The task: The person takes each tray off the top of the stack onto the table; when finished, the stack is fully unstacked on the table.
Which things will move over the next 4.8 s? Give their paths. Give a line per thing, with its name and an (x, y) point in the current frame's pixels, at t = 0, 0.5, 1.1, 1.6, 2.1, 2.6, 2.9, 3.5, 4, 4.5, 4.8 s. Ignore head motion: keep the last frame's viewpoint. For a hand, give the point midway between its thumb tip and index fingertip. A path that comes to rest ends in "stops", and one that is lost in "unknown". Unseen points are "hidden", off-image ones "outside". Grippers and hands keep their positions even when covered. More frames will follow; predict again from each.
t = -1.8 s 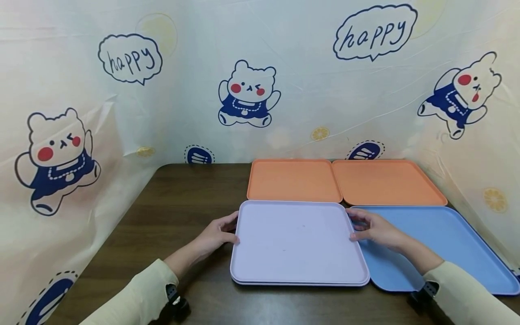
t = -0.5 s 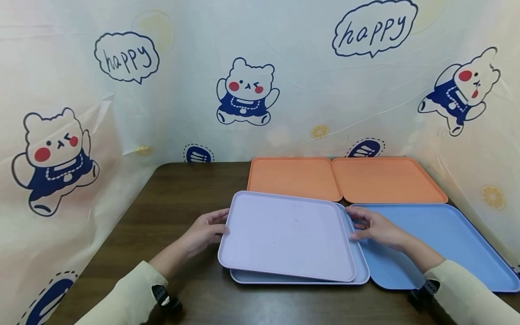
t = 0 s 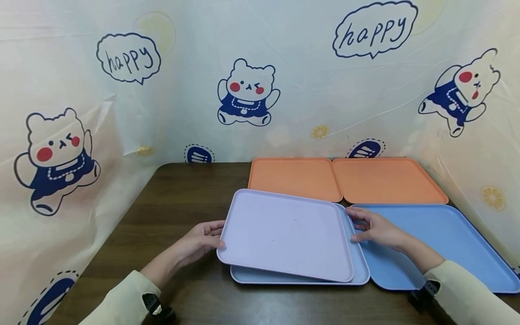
lavender plastic tray: (285, 234) (283, 231) (267, 218) (233, 191) (203, 183) (192, 184) (193, 184) (198, 185) (201, 184) (203, 183) (204, 181)
left hand: (221, 233) (216, 231) (199, 219) (171, 204) (141, 198) (131, 198) (133, 197) (138, 198) (145, 200) (149, 199) (150, 197)

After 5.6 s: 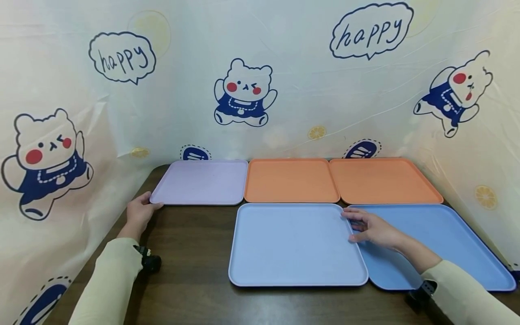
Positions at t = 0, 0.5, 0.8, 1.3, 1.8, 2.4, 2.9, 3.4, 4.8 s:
light blue plastic tray: (295, 243) (295, 243) (295, 243) (295, 243) (295, 243) (295, 243) (295, 243) (295, 243) (264, 232)
left hand: (146, 198) (147, 198) (155, 197) (191, 206) (223, 223) (230, 234) (231, 235) (230, 233) (199, 222)

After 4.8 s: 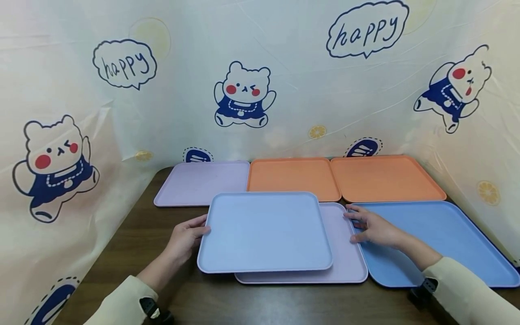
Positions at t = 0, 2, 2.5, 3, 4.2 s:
light blue plastic tray: (265, 231) hidden hidden hidden (181, 243)

